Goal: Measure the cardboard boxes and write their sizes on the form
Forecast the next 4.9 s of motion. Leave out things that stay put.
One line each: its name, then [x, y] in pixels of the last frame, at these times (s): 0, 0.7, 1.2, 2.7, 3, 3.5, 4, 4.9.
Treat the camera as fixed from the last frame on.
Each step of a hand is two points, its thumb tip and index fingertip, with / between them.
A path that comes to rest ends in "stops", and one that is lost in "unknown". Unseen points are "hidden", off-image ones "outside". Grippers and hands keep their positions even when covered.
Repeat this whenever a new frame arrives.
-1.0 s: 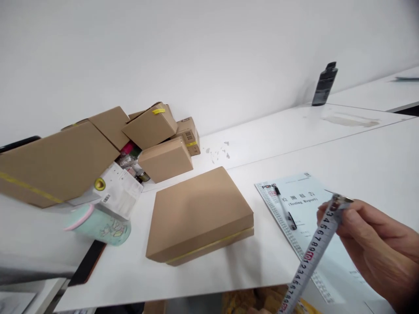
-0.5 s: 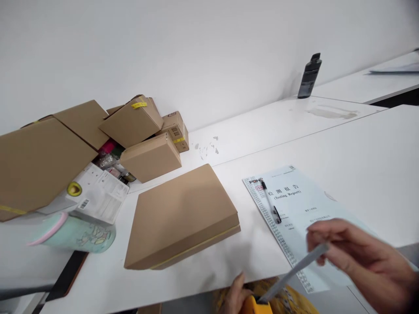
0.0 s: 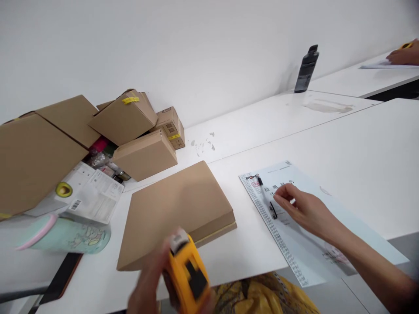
yellow tape measure: [187, 275] [168, 197] stops
pen with black cap: [266, 197] [286, 161] [285, 185] [286, 180] stops
left hand: [197, 266]/[172, 232] [244, 225]/[248, 207] [294, 235]/[273, 204] [290, 235]/[273, 203] stops
right hand: [275, 196]/[280, 203] [273, 173]/[266, 172] [255, 180]/[256, 183] [260, 186]/[269, 191] stops

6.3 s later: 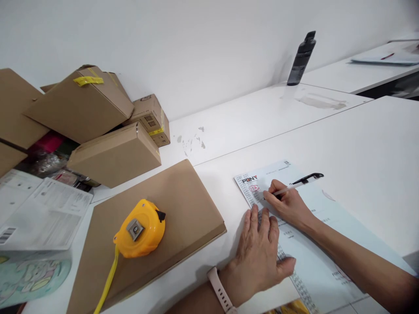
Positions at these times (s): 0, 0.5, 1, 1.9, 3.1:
yellow tape measure: [141, 229] [141, 229] [141, 229] [141, 229] [98, 255]
pen with black cap: [294, 186] [296, 185] [294, 186] [260, 201] [260, 201]
left hand: [298, 259]/[274, 218] [300, 261]/[275, 219] [298, 259]/[275, 218] [301, 269]/[294, 235] outside/[52, 247]
right hand: [263, 192]/[274, 199] [263, 193]/[274, 199] [264, 193]/[275, 199] [277, 191]/[260, 178] [169, 200]/[196, 210]

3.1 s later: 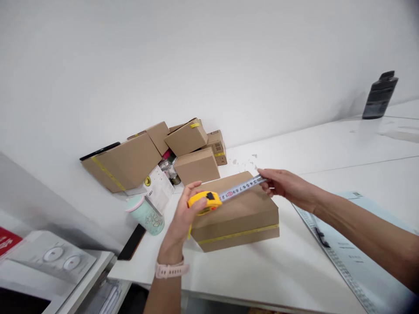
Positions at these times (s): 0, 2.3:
yellow tape measure: [205, 202] [176, 206]
left hand: [207, 197]/[201, 185] [177, 201]/[181, 195]

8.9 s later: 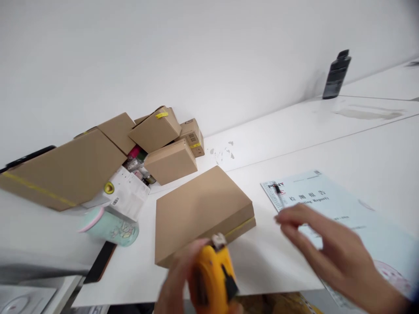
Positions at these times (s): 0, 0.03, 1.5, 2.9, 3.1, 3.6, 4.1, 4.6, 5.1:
yellow tape measure: [213, 277] [202, 266] [186, 195] stops
pen with black cap: [279, 194] [279, 194] [320, 189] stops
left hand: [218, 275]/[200, 240] [211, 264]/[194, 232] [309, 241]/[298, 217] stops
right hand: [284, 223]/[277, 223] [286, 210]/[284, 212] [285, 189]/[289, 195] [287, 197]/[298, 203] stops

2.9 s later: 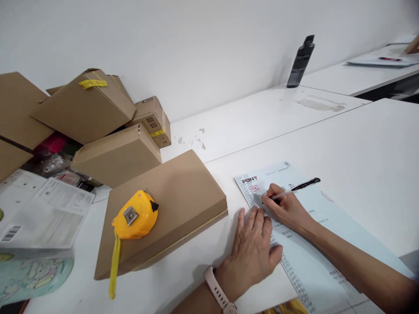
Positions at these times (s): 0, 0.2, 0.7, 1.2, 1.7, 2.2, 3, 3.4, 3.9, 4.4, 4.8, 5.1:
yellow tape measure: [136, 215] [136, 215] [136, 215] [136, 215] [136, 215] [136, 215] [136, 215] [136, 215] [136, 215] [136, 215] [138, 211] [147, 198]
pen with black cap: [291, 190] [291, 191] [291, 191] [291, 191] [293, 189] [292, 190] [293, 189] [293, 189] [293, 189] [288, 203] [277, 217] [277, 217]
right hand: [261, 197]/[272, 203] [261, 196]/[272, 203] [261, 196]/[272, 203] [262, 197]/[272, 203] [263, 196]/[274, 203] [263, 196]/[274, 202] [263, 195]/[274, 202] [263, 195]/[275, 201] [264, 195]/[275, 202] [276, 187]/[265, 183] [279, 186]/[265, 175] [279, 182]/[268, 176]

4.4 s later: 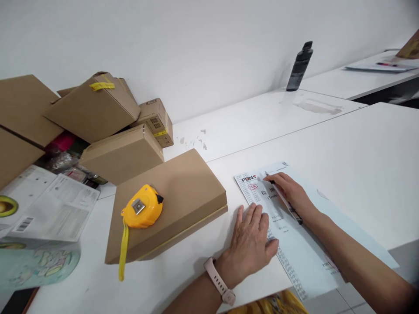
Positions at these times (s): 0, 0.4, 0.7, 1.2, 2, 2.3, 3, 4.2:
yellow tape measure: [143, 207] [144, 203] [152, 193] outside [48, 258] [86, 233] [101, 220] [112, 219]
pen with black cap: [284, 199] [274, 212] stops
left hand: [280, 237]/[271, 216] [165, 225]/[152, 214] [162, 210]/[148, 191] outside outside/[41, 251] [49, 254]/[78, 230] [67, 229]/[93, 217] [47, 271]/[93, 219]
right hand: [274, 185]/[263, 181] [277, 185]/[264, 174] [276, 180]/[266, 175] outside [232, 165]/[241, 172] [199, 160]/[213, 169] [193, 166]/[205, 176] [208, 155]/[219, 168]

